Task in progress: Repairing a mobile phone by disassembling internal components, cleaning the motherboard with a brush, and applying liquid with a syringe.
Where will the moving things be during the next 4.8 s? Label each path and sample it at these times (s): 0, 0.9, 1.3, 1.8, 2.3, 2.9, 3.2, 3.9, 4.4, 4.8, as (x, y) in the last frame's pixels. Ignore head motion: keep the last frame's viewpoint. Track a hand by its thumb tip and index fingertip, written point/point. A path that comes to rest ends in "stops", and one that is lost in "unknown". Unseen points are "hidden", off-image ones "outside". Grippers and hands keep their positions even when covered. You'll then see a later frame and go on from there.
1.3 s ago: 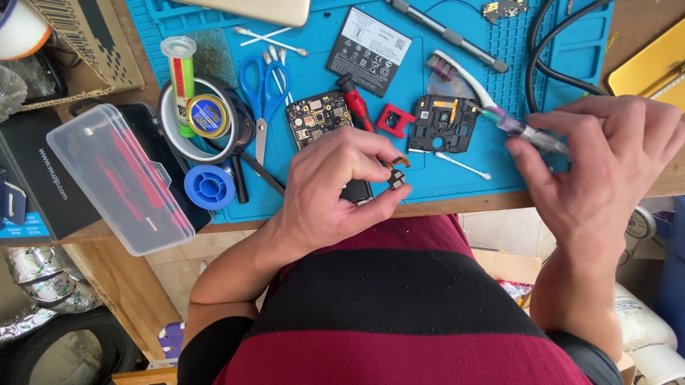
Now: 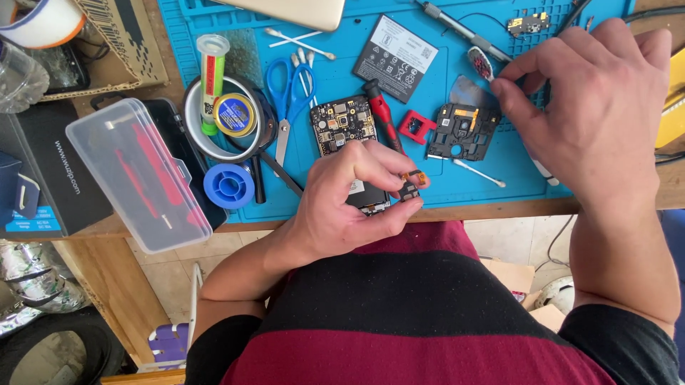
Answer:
white and pink toothbrush: (507, 107) (505, 108) (548, 104) (483, 198) (489, 194) (485, 194) stops
left hand: (420, 206)/(392, 183) (416, 196)/(383, 178) (416, 196)/(387, 179) (418, 198)/(390, 178) (418, 194)/(390, 178) (421, 193)/(394, 179) (420, 192)/(393, 178) (421, 193)/(394, 179) stops
right hand: (496, 78)/(520, 76) (498, 106)/(526, 101) (541, 114)/(557, 110) (497, 201)/(497, 187) (499, 194)/(504, 185) (496, 194)/(505, 184) (500, 191)/(506, 182) (503, 187)/(509, 178) (498, 192)/(500, 183) (498, 189)/(502, 178)

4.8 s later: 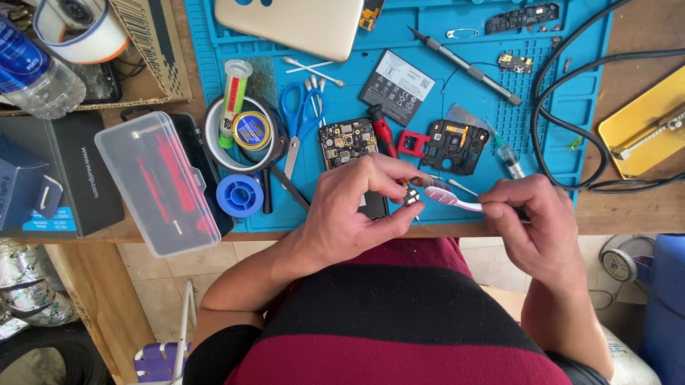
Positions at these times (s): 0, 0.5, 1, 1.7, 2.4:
white and pink toothbrush: (477, 207) (480, 206) (478, 208) (520, 130) (520, 130)
right hand: (490, 207)/(493, 198) (491, 206)/(498, 198) (491, 208)/(498, 200) (497, 165)/(523, 153) (473, 183)/(485, 184)

